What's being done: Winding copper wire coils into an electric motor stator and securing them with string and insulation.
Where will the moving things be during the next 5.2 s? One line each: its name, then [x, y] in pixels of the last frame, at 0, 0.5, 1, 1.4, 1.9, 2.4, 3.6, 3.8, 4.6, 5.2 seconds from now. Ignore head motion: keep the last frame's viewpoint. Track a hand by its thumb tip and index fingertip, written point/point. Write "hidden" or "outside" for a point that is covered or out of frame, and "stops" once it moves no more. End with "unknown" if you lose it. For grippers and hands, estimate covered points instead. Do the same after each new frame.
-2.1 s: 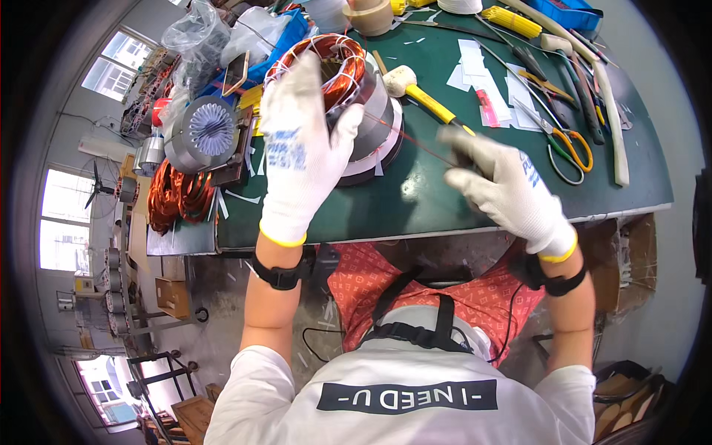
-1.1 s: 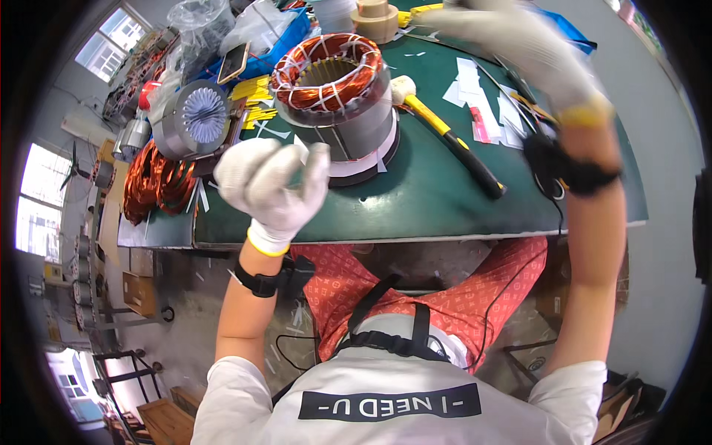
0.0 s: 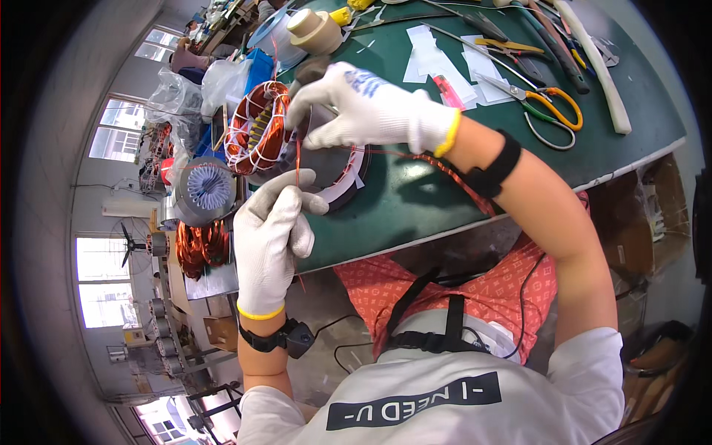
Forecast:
stator with copper windings: [287, 136] [287, 136] [294, 132] [298, 126] [295, 130] [294, 137] [288, 137] stops
scissors with orange and green handles: [527, 100] [527, 100] [527, 100] [527, 100] [527, 100] [527, 100] [565, 102] [559, 169] [373, 196] [519, 89]
dark folded sandpaper piece: [310, 73] [324, 83] hidden hidden hidden hidden hidden hidden hidden hidden
left hand: [293, 185]/[310, 171] [313, 173]/[323, 167] [301, 162]/[302, 158] [305, 169]/[300, 169] [291, 177]/[284, 172] [273, 173]/[267, 168] [298, 194]/[309, 187] [307, 195]/[316, 188] [306, 203]/[326, 207] [388, 218]/[393, 179]
right hand: [314, 131]/[299, 121] [304, 94]/[305, 88] [316, 81]/[320, 77] [323, 74]/[322, 69] [318, 74]/[314, 69] [312, 80]/[312, 74] [586, 121]/[581, 98] [574, 201]/[567, 172] [371, 237]/[395, 200] [511, 162]/[502, 142]

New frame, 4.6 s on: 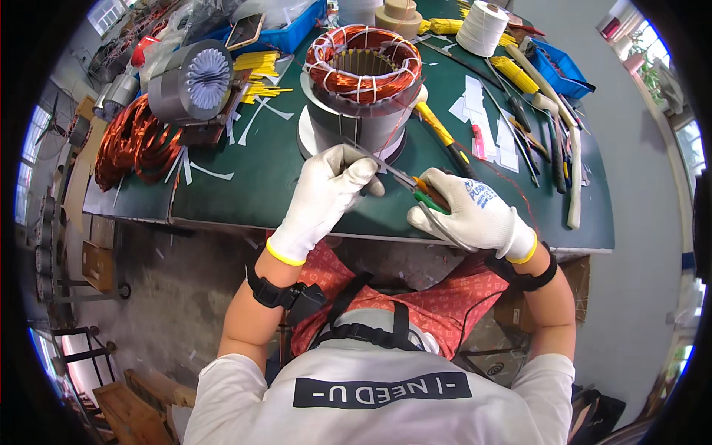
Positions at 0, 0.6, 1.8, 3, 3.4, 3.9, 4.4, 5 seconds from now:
scissors with orange and green handles: [409, 184] [532, 168] [530, 183] stops
dark folded sandpaper piece: hidden hidden hidden [444, 141] [427, 180] [440, 184] [436, 195] [469, 171]
left hand: [373, 157]/[369, 171] [410, 208]/[419, 179] [459, 200]/[451, 198] [269, 66]/[281, 55] [275, 89]/[287, 79] [260, 82]/[264, 94] [301, 16]/[310, 22] [209, 110]/[218, 101]
right hand: [406, 219]/[426, 197] [507, 210]/[507, 195] [544, 137]/[541, 133] [411, 166]/[397, 137] [410, 196]/[403, 175] [420, 204]/[416, 188] [416, 208]/[415, 196] [409, 182]/[402, 161]

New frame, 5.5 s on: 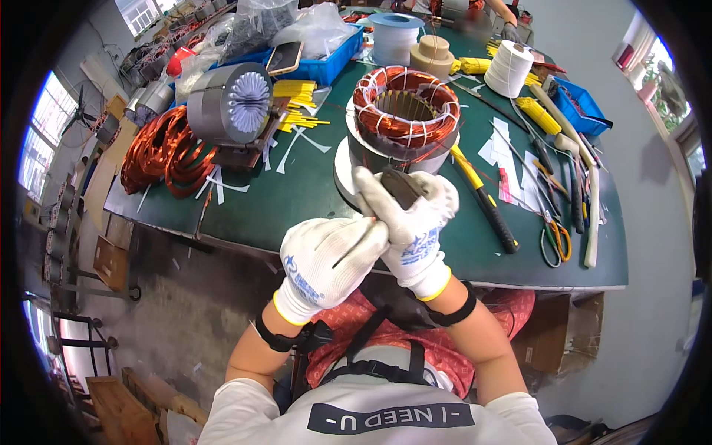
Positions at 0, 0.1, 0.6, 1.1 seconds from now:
dark folded sandpaper piece: [400, 188] [427, 198] [499, 182] [436, 191]
left hand: [370, 246]/[377, 233] [353, 233]/[356, 223] [389, 148]/[389, 107] [387, 143]/[382, 108]
right hand: [370, 205]/[362, 176] [387, 202]/[383, 179] [458, 183]/[461, 179] [411, 195]/[426, 162]

